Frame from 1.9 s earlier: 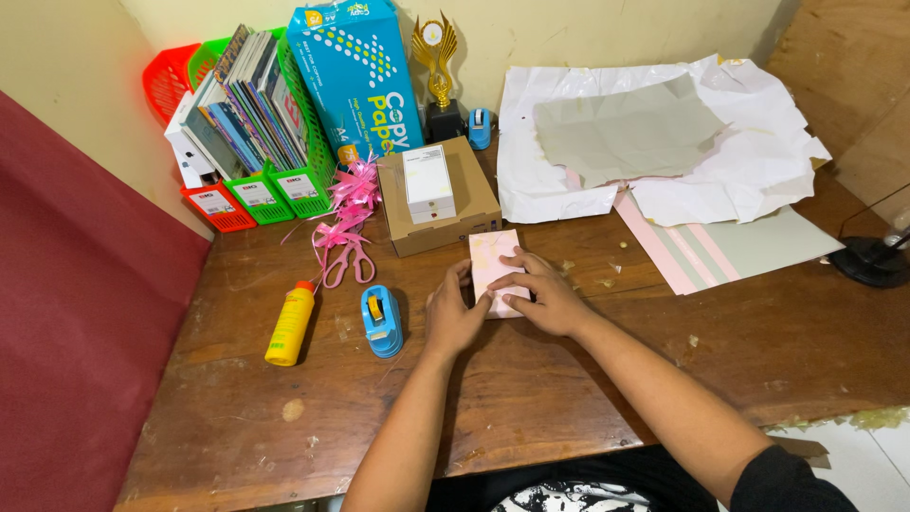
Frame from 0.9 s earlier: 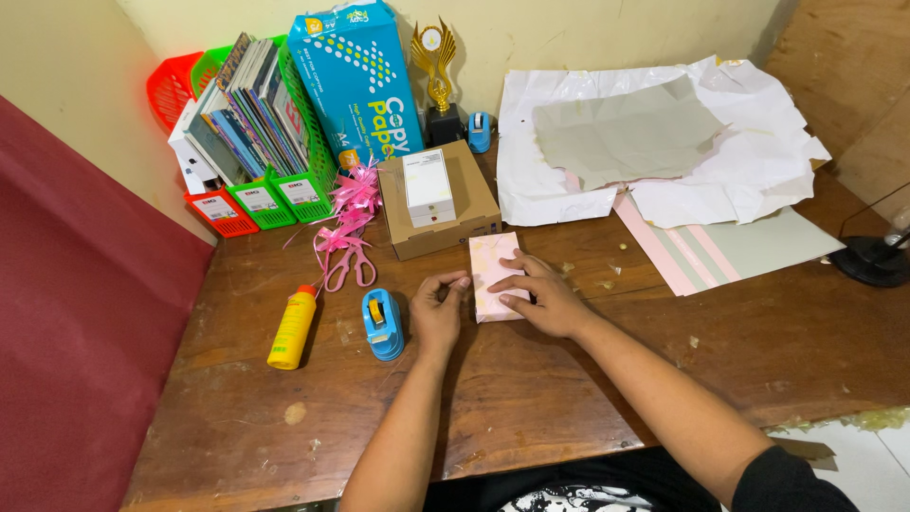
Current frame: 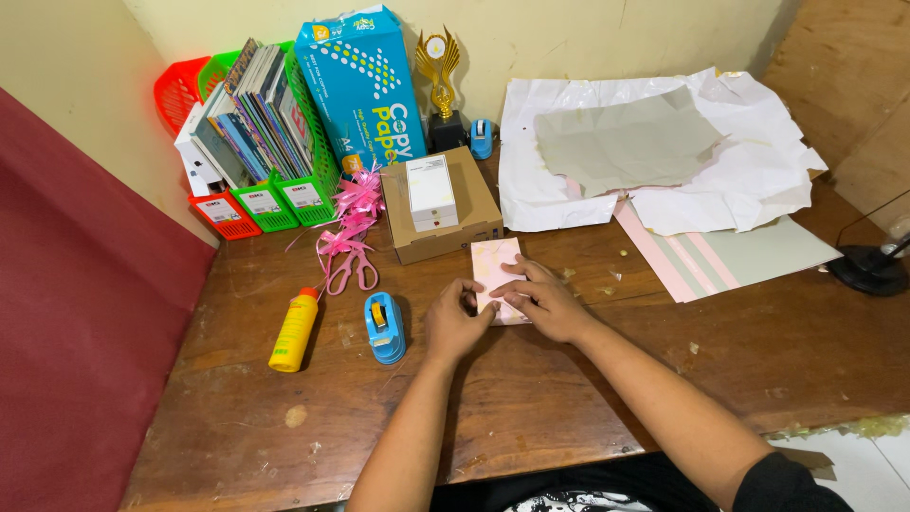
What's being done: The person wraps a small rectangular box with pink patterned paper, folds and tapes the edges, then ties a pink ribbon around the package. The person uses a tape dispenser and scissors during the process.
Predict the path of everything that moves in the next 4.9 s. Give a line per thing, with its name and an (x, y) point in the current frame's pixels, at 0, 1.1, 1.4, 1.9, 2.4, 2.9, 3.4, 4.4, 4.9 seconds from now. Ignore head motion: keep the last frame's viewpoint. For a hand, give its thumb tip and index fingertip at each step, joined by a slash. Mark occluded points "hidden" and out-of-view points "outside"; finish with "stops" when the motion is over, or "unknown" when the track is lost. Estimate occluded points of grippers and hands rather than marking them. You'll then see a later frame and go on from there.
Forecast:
large blue tape dispenser: (384, 329) (384, 329) (366, 338) (372, 331) (381, 330) (383, 329) (382, 331) (387, 331) (391, 323)
left hand: (495, 306)/(478, 294) (417, 295)/(411, 281) (366, 332)/(354, 329) (380, 333)/(376, 344) (390, 327)/(392, 337) (388, 330)/(390, 340) (391, 359)/(392, 378) (400, 360)/(397, 372) (435, 351)/(430, 358)
right hand: (505, 299)/(494, 295) (461, 316)/(460, 296) (392, 357)/(383, 321) (391, 350)/(378, 320) (398, 351)/(385, 326) (401, 349)/(386, 323) (396, 353)/(387, 331) (394, 360)/(386, 335) (442, 322)/(429, 303)

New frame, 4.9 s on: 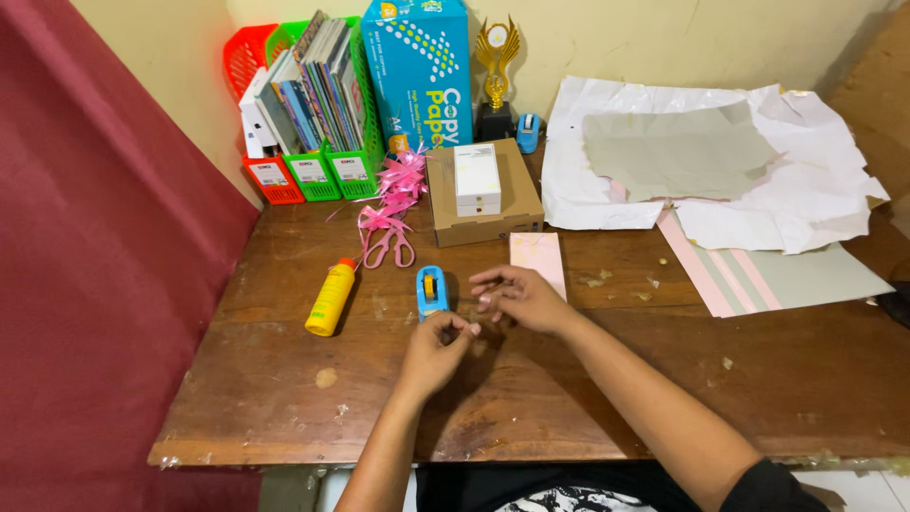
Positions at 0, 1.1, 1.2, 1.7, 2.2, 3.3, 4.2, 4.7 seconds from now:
left hand: (476, 328)/(470, 335) (551, 307)/(527, 273) (547, 304)/(529, 283) (543, 291)/(532, 272) (539, 297)/(523, 290) (539, 305)/(522, 308) stops
right hand: (486, 301)/(475, 281) (558, 257)/(558, 256) (559, 261)/(557, 261) (552, 274)/(548, 274) (547, 278)/(544, 278) stops

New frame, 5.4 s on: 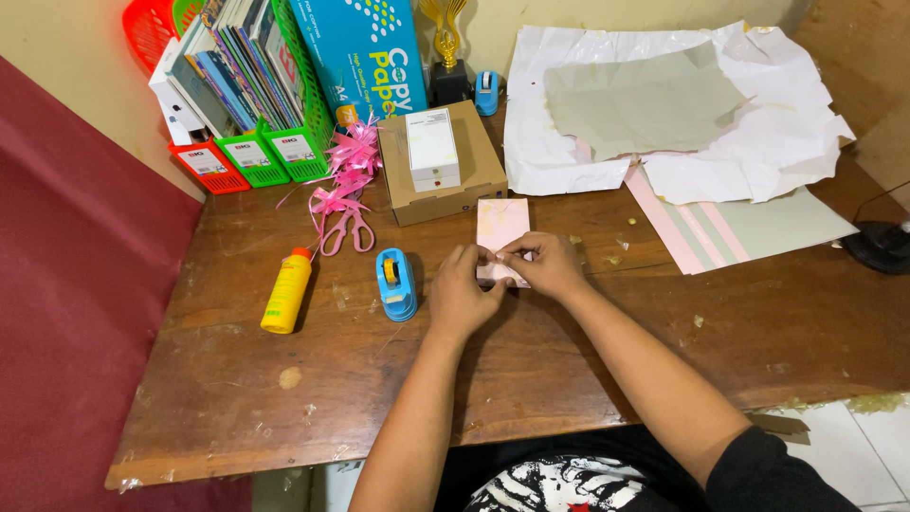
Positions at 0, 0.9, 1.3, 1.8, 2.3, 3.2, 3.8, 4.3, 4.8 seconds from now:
pink wrapped box: (503, 243) (503, 243) (502, 244) (498, 244) (490, 241) (502, 270) (503, 272) (510, 265) (510, 265)
left hand: (507, 281)/(488, 260) (509, 285)/(497, 258) (509, 283)/(488, 246) (499, 286)/(489, 246) (518, 277)/(478, 244) (511, 271)/(493, 235) (496, 283)/(481, 246) (384, 267)/(381, 252) (306, 308)/(271, 288)
right hand: (503, 258)/(504, 252) (508, 253)/(512, 210) (506, 257)/(502, 239) (507, 256)/(515, 228) (528, 239)/(526, 214) (505, 265)/(505, 223) (504, 260)/(496, 241) (425, 271)/(414, 248) (352, 313)/(340, 284)

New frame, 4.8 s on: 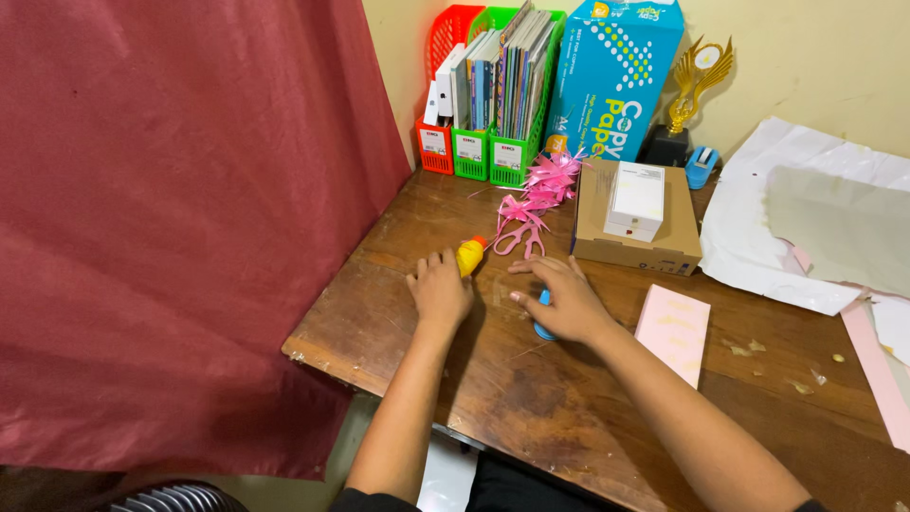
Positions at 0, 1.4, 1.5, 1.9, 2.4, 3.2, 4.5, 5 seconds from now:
yellow bottle with orange cap: (458, 267) (499, 149) (499, 147) (498, 148) (502, 140) (465, 75) stops
small pink ribbon bow: (522, 212) (522, 212) (522, 212) (522, 212) (522, 212) (522, 159) (667, 207) (667, 230)
left hand: (467, 281)/(448, 253) (510, 158)/(486, 132) (508, 154)/(485, 128) (507, 149)/(487, 126) (497, 147)/(487, 139) (521, 161)/(512, 150) (650, 174)/(650, 161) (647, 181)/(648, 165)
right hand: (518, 300)/(516, 272) (515, 191)/(518, 157) (512, 192)/(516, 159) (510, 190)/(513, 146) (509, 187)/(514, 150) (550, 164)/(538, 154) (739, 208)/(664, 203) (697, 238)/(685, 232)

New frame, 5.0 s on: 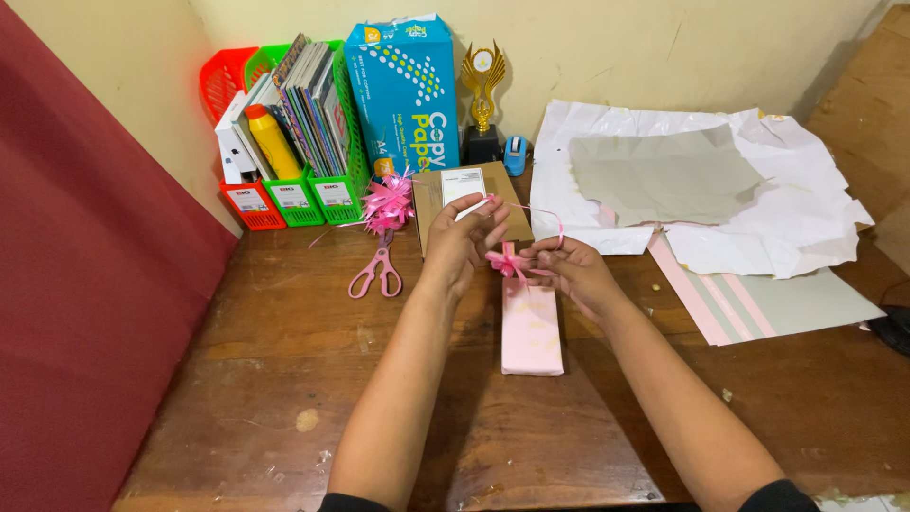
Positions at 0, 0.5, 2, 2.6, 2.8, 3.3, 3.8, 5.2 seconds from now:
pink wrapped box: (530, 327) (530, 327) (530, 327) (530, 327) (530, 327) (537, 319) (546, 322) (544, 272)
small pink ribbon bow: (508, 263) (552, 285) (532, 276) (539, 299) (542, 290) (586, 247) (603, 257) (577, 291)
left hand: (482, 213)/(479, 196) (511, 227)/(499, 212) (524, 238)/(522, 221) (548, 264)/(540, 246) (544, 257)/(539, 241) (536, 293)/(492, 302) (558, 307)/(513, 301) (544, 280)/(515, 258)
right hand: (545, 252)/(534, 248) (591, 240)/(582, 242) (583, 254)/(571, 256) (588, 264)/(562, 277) (563, 295)/(547, 289) (608, 236)/(588, 242) (619, 241)/(605, 240) (603, 258)/(574, 276)

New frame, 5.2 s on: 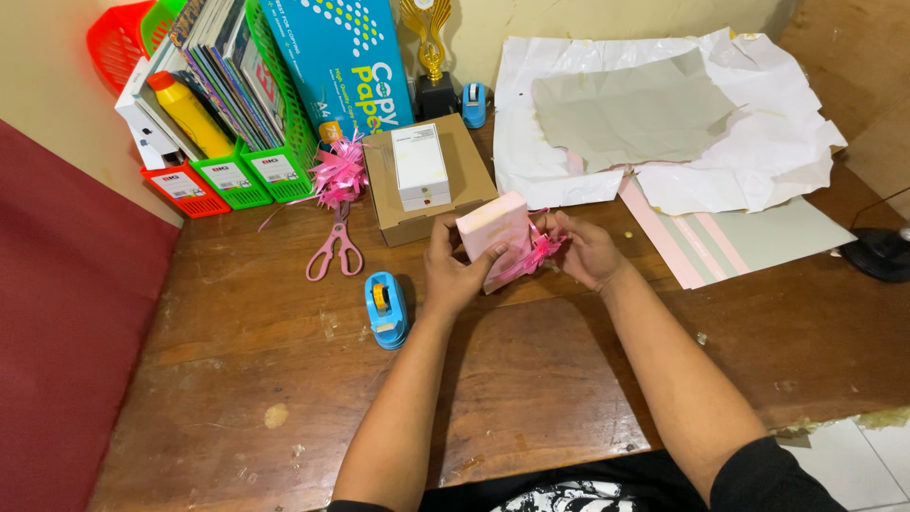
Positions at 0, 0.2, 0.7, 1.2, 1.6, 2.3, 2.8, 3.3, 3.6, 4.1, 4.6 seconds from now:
pink wrapped box: (498, 242) (501, 242) (506, 241) (507, 237) (510, 239) (506, 238) (513, 258) (516, 255) stops
small pink ribbon bow: (542, 247) (547, 252) (553, 245) (543, 234) (545, 240) (535, 222) (536, 223) (543, 215) (542, 221) stops
left hand: (504, 244)/(470, 223) (508, 246)/(474, 224) (514, 247)/(481, 221) (515, 245)/(487, 217) (522, 253)/(496, 222) (536, 266)/(497, 229) (491, 221)/(492, 203) (501, 218)/(500, 211) (508, 213)/(504, 208) (506, 216)/(505, 209) (521, 236)/(511, 198)
right hand: (564, 212)/(535, 234) (568, 200)/(540, 226) (555, 202)/(548, 203) (554, 203)/(558, 194) (538, 198)/(540, 191) (499, 250)/(503, 182) (525, 269)/(501, 196) (530, 264)/(505, 188) (521, 266)/(507, 187) (521, 263)/(522, 188) (520, 259)/(530, 194)

